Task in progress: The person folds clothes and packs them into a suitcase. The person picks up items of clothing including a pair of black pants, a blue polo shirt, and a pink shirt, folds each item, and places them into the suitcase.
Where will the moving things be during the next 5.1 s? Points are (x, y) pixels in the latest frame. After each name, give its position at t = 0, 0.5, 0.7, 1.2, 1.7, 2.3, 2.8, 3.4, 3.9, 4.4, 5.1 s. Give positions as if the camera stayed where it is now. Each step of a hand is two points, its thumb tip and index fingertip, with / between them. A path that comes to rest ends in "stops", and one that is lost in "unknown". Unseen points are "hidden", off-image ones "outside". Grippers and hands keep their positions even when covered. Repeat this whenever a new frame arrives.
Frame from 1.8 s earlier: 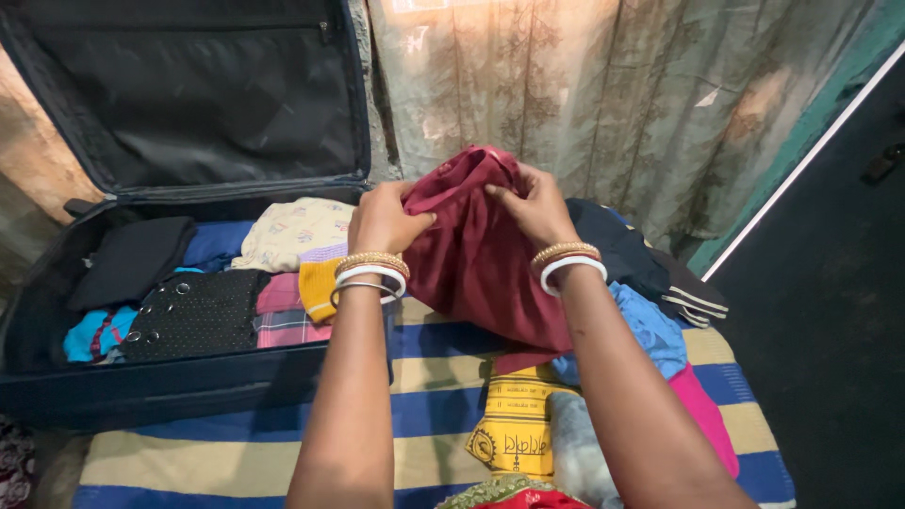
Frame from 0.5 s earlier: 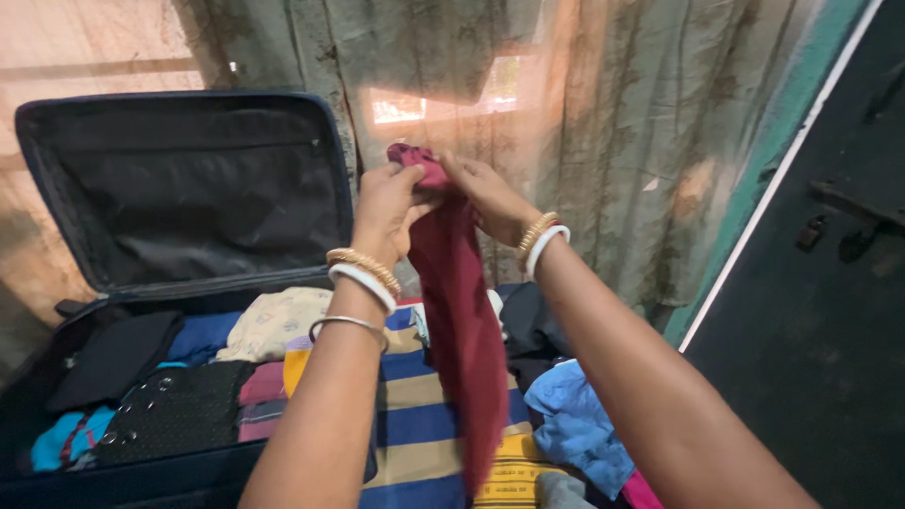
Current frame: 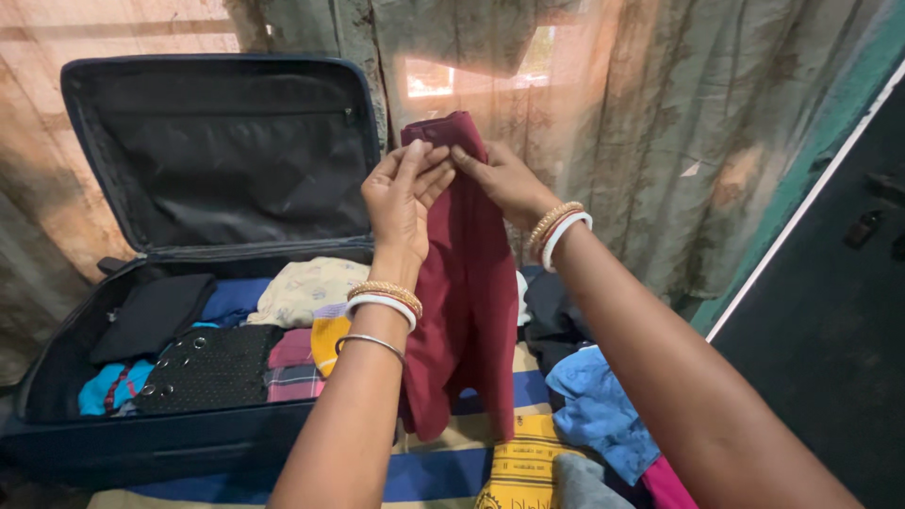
maroon pants: (464, 283) (460, 274) (469, 274) (465, 271) (480, 316) (464, 324) (472, 341) (481, 338) (411, 267) (414, 269) (418, 272)
left hand: (415, 147)/(421, 150) (452, 228)/(453, 232) (459, 262)/(464, 261) (441, 256)/(408, 239) (451, 254)/(472, 255) (431, 244)/(457, 254) (421, 255)/(409, 242) (446, 280)/(446, 273) (380, 273)/(394, 258) (383, 289)/(404, 267) (406, 280)/(415, 270)
right hand: (452, 156)/(439, 159) (471, 124)/(448, 142) (491, 105)/(461, 120) (486, 123)/(464, 130) (505, 178)/(487, 188) (467, 322)/(430, 255) (462, 299)/(465, 289) (450, 266)/(452, 248) (454, 265)/(467, 273) (470, 263)/(451, 269) (462, 267)/(454, 270)

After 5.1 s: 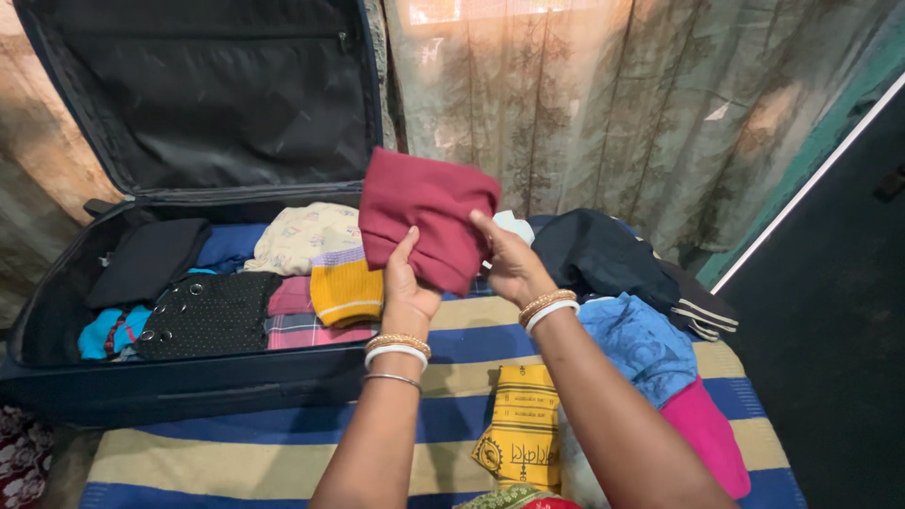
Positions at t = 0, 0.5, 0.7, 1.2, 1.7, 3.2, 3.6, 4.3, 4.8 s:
maroon pants: (427, 218) (451, 231) (419, 217) (448, 228) (438, 230) (418, 274) (321, 287) (297, 292) (303, 314)
left hand: (414, 226)/(423, 215) (425, 237)/(433, 225) (412, 228)/(413, 217) (412, 221)/(426, 223) (430, 235)/(447, 228) (389, 269)/(400, 263) (300, 279)/(313, 274) (280, 284)/(241, 262) (330, 355)/(320, 283)
right hand: (474, 214)/(465, 217) (532, 203)/(512, 214) (484, 214)/(468, 226) (489, 232)/(481, 231) (454, 223)/(485, 178) (457, 258)/(448, 265) (370, 269)/(364, 272) (330, 286)/(339, 284) (329, 335)/(361, 337)

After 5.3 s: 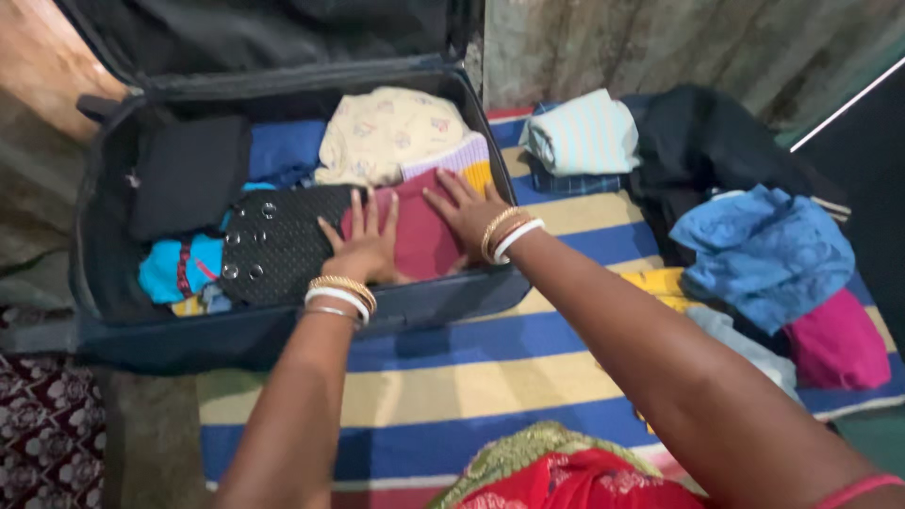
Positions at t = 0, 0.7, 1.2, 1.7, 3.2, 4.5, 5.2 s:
blue polo shirt: (764, 254) (764, 254) (764, 254) (764, 254) (737, 203) (642, 207) (638, 199)
left hand: (420, 290)/(392, 194) (416, 275)/(387, 205) (446, 146)/(414, 135) (546, 129)/(533, 129) (722, 130)/(721, 127) (634, 127)/(622, 90) (608, 51)/(589, 64)
right hand: (456, 276)/(426, 189) (452, 265)/(429, 180) (464, 180)/(482, 157) (559, 168)/(559, 161) (764, 129)/(757, 133) (697, 58)/(681, 69) (665, 89)/(658, 117)

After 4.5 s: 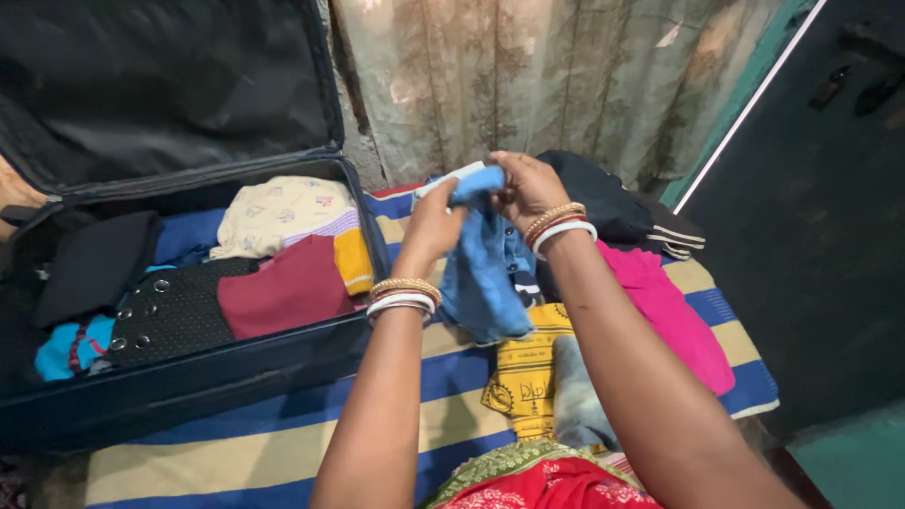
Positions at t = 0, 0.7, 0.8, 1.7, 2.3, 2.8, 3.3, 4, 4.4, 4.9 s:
blue polo shirt: (481, 262) (480, 256) (500, 239) (501, 266) (496, 194) (486, 220) (493, 207) (492, 278) (513, 256) (512, 235)
left hand: (468, 201)/(457, 175) (425, 151)/(418, 160) (464, 161)/(456, 170) (457, 153)/(458, 161) (451, 205)/(426, 194) (449, 216)/(453, 224) (413, 207)/(425, 215) (483, 176)/(466, 162) (442, 146)/(429, 159) (483, 212)/(479, 204)
right hand: (498, 151)/(493, 159) (499, 172)/(505, 193) (508, 155)/(498, 174) (492, 191)/(488, 187) (507, 33)/(500, 38) (546, 68)/(545, 77) (527, 74)/(523, 79) (473, 160)/(476, 158) (485, 167)/(475, 119) (503, 119)/(486, 110)

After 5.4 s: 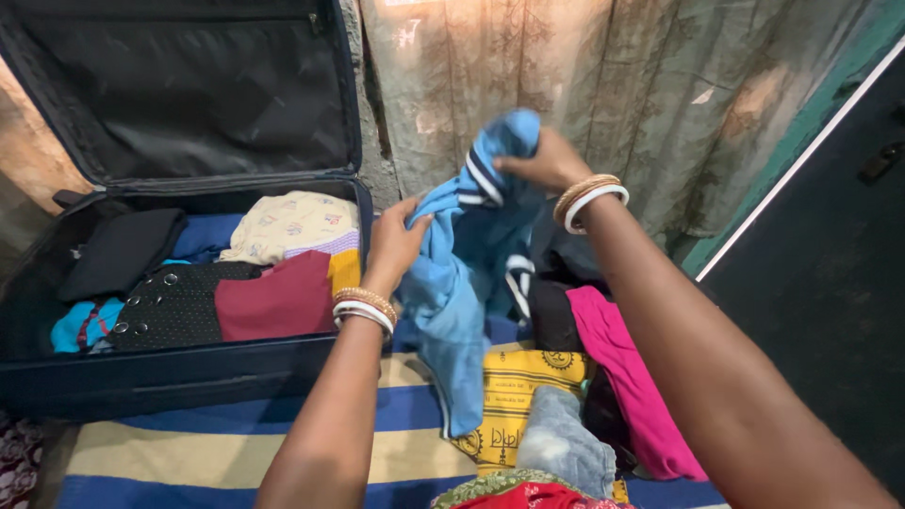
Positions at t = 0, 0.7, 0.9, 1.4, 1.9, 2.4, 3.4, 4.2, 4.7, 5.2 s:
blue polo shirt: (464, 262) (464, 270) (470, 260) (480, 266) (460, 284) (463, 281) (494, 239) (490, 268) (498, 289) (510, 239)
left hand: (432, 216)/(423, 200) (426, 235)/(419, 224) (416, 202)/(405, 202) (431, 231)/(424, 217) (449, 178)/(436, 173) (434, 183)/(436, 180) (427, 266)/(413, 254) (435, 242)/(434, 234) (473, 190)/(468, 193) (495, 305)/(487, 289)
right hand: (492, 167)/(501, 138) (503, 151)/(499, 151) (507, 153)/(516, 136) (493, 151)/(490, 152) (442, 195)/(432, 180) (442, 192)/(444, 181) (588, 60)/(585, 59) (474, 192)/(473, 185) (471, 176)/(460, 157) (526, 70)/(513, 68)

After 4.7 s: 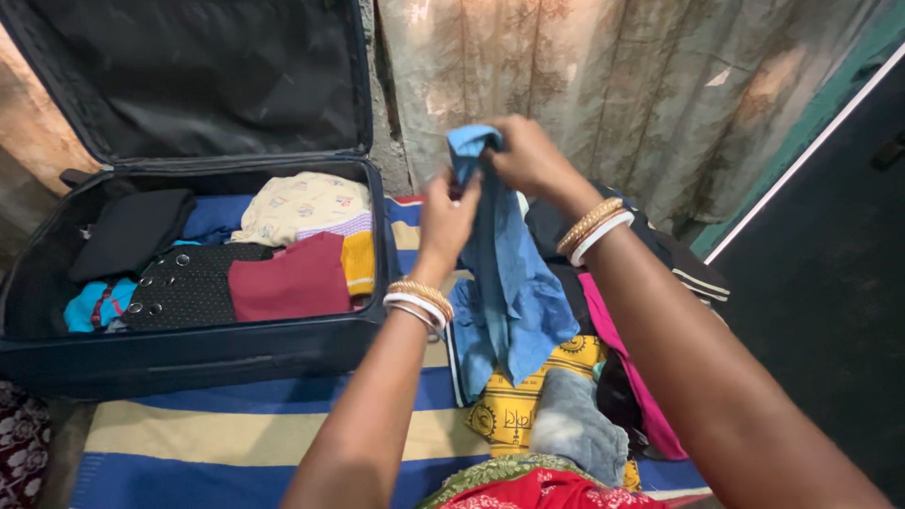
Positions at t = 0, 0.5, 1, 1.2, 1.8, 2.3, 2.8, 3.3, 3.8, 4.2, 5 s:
blue polo shirt: (506, 276) (519, 225) (493, 268) (484, 252) (504, 230) (501, 242) (493, 240) (489, 263) (504, 221) (505, 261) (509, 247)
left hand: (483, 174)/(477, 177) (500, 291)/(492, 275) (466, 174)/(460, 169) (436, 155)/(442, 163) (449, 205)/(442, 186) (444, 170)/(441, 166) (442, 236)/(440, 217) (471, 151)/(454, 137) (493, 248)/(443, 200) (433, 189)/(434, 180) (462, 251)/(451, 219)
right hand: (482, 160)/(470, 140) (543, 49)/(530, 47) (495, 147)/(480, 151) (488, 134)/(473, 132) (497, 97)/(499, 103) (496, 157)/(499, 133) (506, 124)/(505, 125) (467, 172)/(472, 155) (480, 97)/(482, 103) (505, 157)/(542, 79) (491, 128)/(481, 136)

